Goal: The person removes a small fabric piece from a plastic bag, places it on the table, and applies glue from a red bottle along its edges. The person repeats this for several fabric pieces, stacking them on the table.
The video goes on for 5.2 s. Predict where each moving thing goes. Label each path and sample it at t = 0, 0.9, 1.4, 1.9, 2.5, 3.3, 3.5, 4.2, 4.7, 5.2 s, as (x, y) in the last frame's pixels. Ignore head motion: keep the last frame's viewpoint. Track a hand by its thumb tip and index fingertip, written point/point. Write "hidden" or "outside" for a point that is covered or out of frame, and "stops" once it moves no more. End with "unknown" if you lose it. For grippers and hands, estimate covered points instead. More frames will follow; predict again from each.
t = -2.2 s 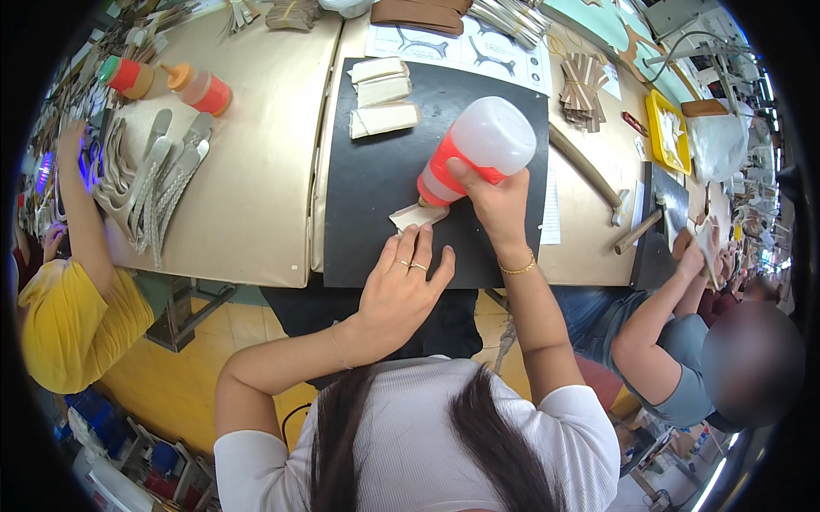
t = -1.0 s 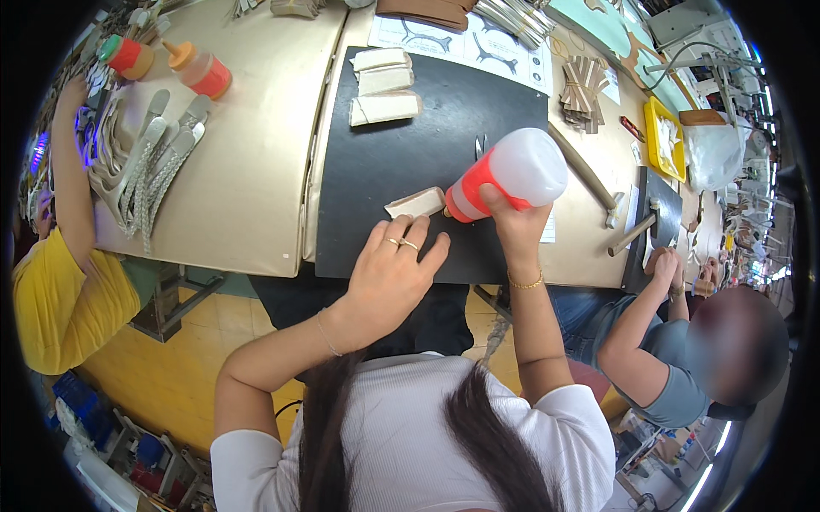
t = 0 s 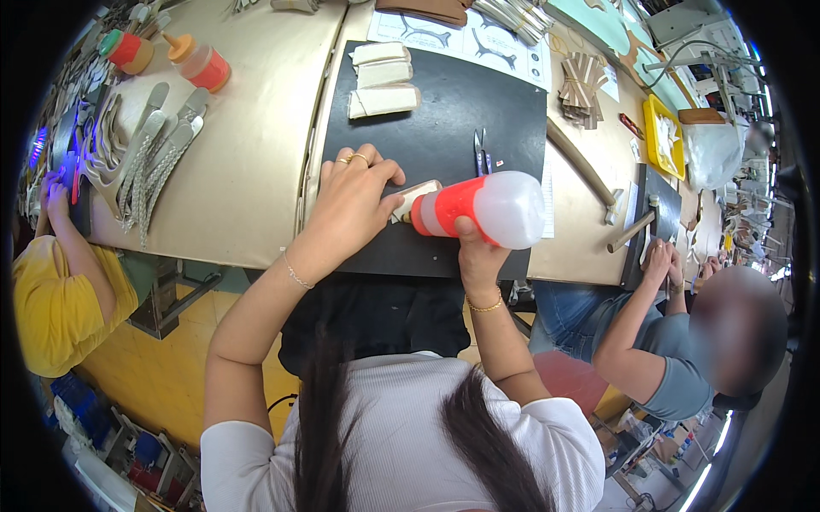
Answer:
glue bottle with red label: (475, 210) (550, 193) (561, 192) (558, 193) (527, 165) (448, 152) (446, 146) (506, 170) (512, 203) (470, 220)
beige fabric piece: (414, 197) (418, 201) (393, 95) (378, 67) (381, 61) stops
left hand: (394, 200)/(394, 181) (404, 213)/(402, 198) (380, 110)/(368, 77) (363, 74)/(350, 54) (402, 190)/(389, 174) (436, 282)/(430, 247) (437, 279)/(431, 245) (427, 262)/(423, 241) (393, 198)/(395, 172) (393, 198)/(391, 171)
right hand: (449, 219)/(485, 186) (574, 200)/(559, 176) (584, 198)/(563, 178) (579, 196)/(564, 177) (517, 167)/(530, 148) (412, 172)/(430, 144) (422, 158)/(438, 133) (473, 177)/(498, 155) (486, 209)/(520, 184) (431, 231)/(467, 196)

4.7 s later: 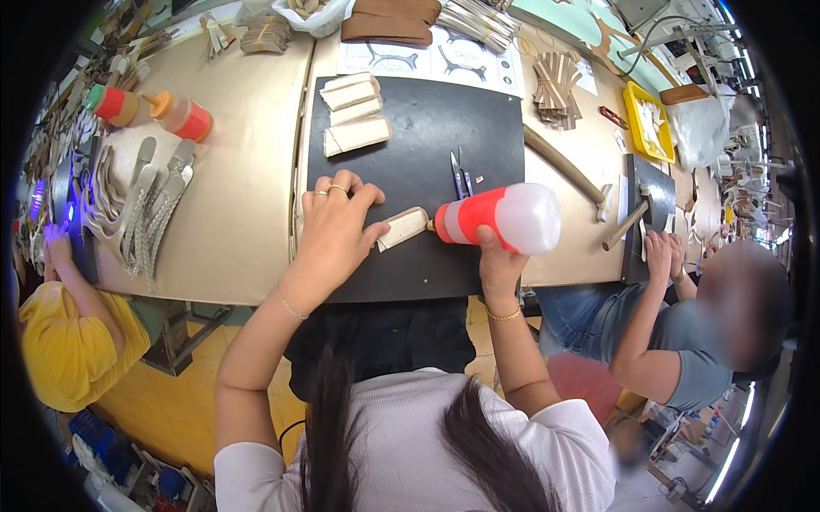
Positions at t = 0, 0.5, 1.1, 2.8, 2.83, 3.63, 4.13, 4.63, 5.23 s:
glue bottle with red label: (496, 218) (456, 239) (542, 208) (533, 209) (533, 210) (525, 195) (524, 195) (529, 201) (526, 207)
stack of beige fabric pieces: (357, 134) (357, 134) (357, 134) (357, 134) (357, 134) (358, 138) (366, 163) (377, 204) (377, 204)
beige fabric piece: (402, 228) (402, 228) (399, 224) (348, 95) stops
beige fabric piece: hidden hidden hidden (402, 232) (402, 232) (402, 232) (402, 232) (402, 232) (412, 272)
left hand: (380, 227)/(378, 202) (381, 226)/(375, 201) (385, 240)/(378, 216) (336, 118)/(323, 94) (333, 119)/(320, 97) (343, 162)/(315, 98) (349, 184)/(334, 118) (371, 243)/(355, 199) (395, 286)/(391, 266)
right hand: (470, 227)/(502, 197) (419, 255)/(451, 216) (559, 216)/(551, 187) (546, 213)/(543, 187) (546, 214)/(543, 187) (538, 199)/(535, 172) (536, 200)/(532, 174) (545, 204)/(537, 180) (540, 211)/(536, 184)

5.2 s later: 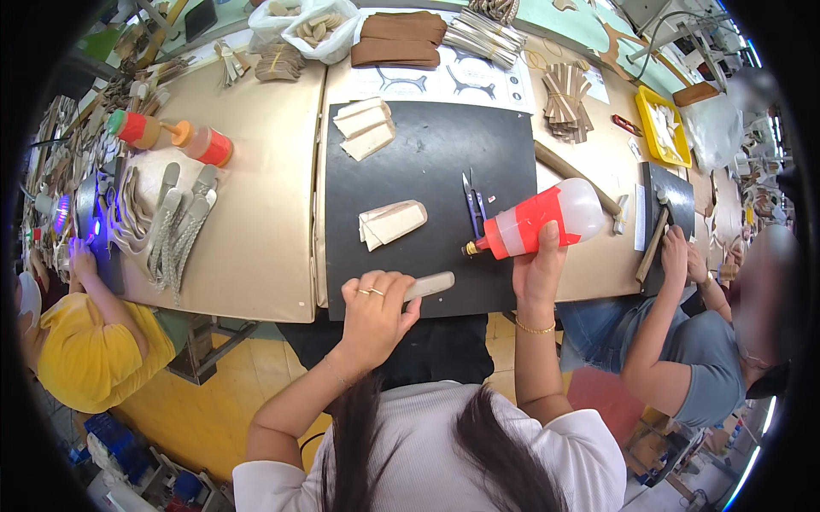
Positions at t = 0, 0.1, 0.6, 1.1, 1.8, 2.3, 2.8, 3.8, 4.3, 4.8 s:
glue bottle with red label: (538, 219) (538, 219) (540, 212) (519, 210) (474, 237) (532, 218) (530, 190) (495, 190) (484, 196) (502, 200)
stack of beige fabric pieces: (392, 223) (392, 223) (394, 219) (398, 218) (398, 224) (394, 228) (388, 223) (402, 248) stops
beige fabric piece: (428, 285) (431, 288) (397, 216) (399, 217) (398, 223) (394, 227) (389, 221) (403, 245) stops
left hand: (412, 299)/(408, 280) (415, 299)/(413, 283) (382, 232)/(371, 206) (385, 233)/(375, 198) (385, 245)/(382, 212) (390, 247)/(375, 229) (382, 235)/(374, 222) (413, 301)/(413, 271) (412, 300)/(411, 278) (413, 299)/(409, 284)
right hand: (550, 223)/(549, 195) (550, 223)/(548, 196) (557, 215)/(549, 189) (532, 212)/(523, 183) (521, 226)/(451, 185) (579, 231)/(511, 180) (565, 209)/(533, 162) (479, 210)/(502, 167) (463, 214)/(480, 181) (495, 217)/(516, 178)

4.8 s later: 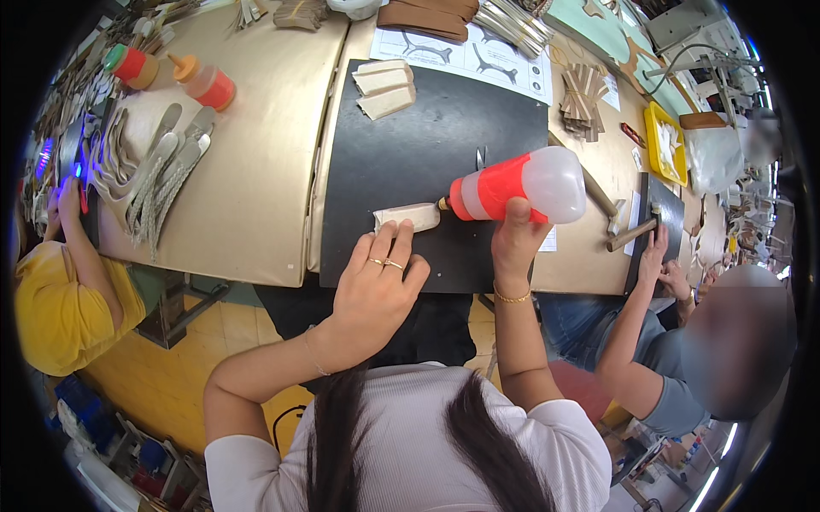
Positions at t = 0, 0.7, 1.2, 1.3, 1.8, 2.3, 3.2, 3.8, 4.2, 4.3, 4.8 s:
glue bottle with red label: (515, 187) (442, 164) (524, 213) (516, 223) (484, 234) (533, 216) (548, 211) (502, 165) (454, 155) (436, 157) (500, 163)
beige fabric piece: (407, 218) (407, 218) (407, 218) (407, 218) (407, 218) (405, 214) (397, 125) stops
left hand: (410, 277)/(408, 261) (411, 278)/(411, 264) (388, 215)/(388, 186) (387, 214)/(386, 183) (388, 213)/(384, 187) (381, 208)/(376, 198) (375, 115)/(367, 101) (411, 276)/(416, 251) (415, 282)/(425, 251) stops
right hand: (509, 203)/(530, 168) (424, 181)/(442, 148) (522, 230)/(540, 190) (512, 244)/(531, 199) (471, 263)/(488, 199) (551, 240)/(542, 190) (571, 231)/(555, 189) (495, 170)/(498, 149) (427, 170)/(438, 146) (406, 176)/(419, 149) (480, 170)/(491, 148)

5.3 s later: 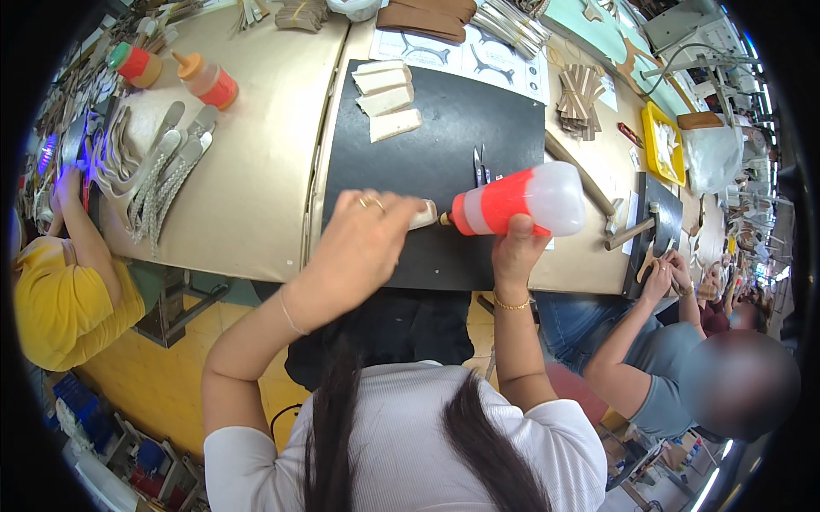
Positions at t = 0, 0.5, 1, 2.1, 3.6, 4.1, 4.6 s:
glue bottle with red label: (515, 202) (498, 232) (488, 223) (522, 187) (481, 155) (514, 209) (490, 236)
left hand: (399, 234)/(413, 210) (387, 209)/(384, 183) (384, 210)/(378, 200) (394, 168)/(382, 157) (409, 279)/(413, 254) (392, 218)/(396, 201) (388, 213)/(387, 190)
right hand: (505, 219)/(524, 181) (489, 258)/(505, 198) (495, 251)/(498, 192) (530, 204)/(536, 169) (451, 170)/(471, 143) (515, 227)/(529, 183) (468, 268)/(488, 200)

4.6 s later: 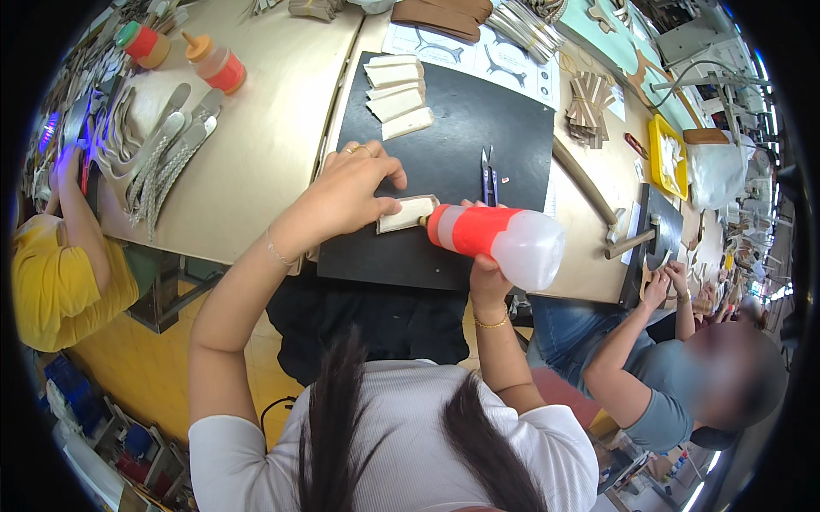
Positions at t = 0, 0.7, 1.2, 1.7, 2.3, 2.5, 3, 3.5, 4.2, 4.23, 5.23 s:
glue bottle with red label: (493, 238) (527, 226) (536, 222) (528, 192) (494, 161) (465, 157) (507, 157) (509, 207) (494, 247) (490, 248) (534, 227)
beige fabric piece: (407, 212) (409, 203) (390, 66) (392, 83) stops
left hand: (391, 209)/(392, 185) (389, 196)/(387, 186) (373, 80)/(363, 72) (386, 94)/(376, 88) (405, 277)/(411, 253) (407, 279)/(411, 255) (406, 273)/(412, 252) (405, 260)/(414, 243) (392, 212)/(394, 193) (392, 212)/(394, 194) (400, 219)/(398, 200)
right hand: (471, 269)/(494, 202) (541, 255)/(536, 193) (553, 248)/(553, 192) (532, 210)/(542, 172) (473, 170)/(482, 150) (435, 174)/(449, 148) (491, 164)/(496, 141) (498, 225)/(521, 186) (461, 274)/(492, 210) (452, 274)/(488, 211) (551, 252)/(544, 195)

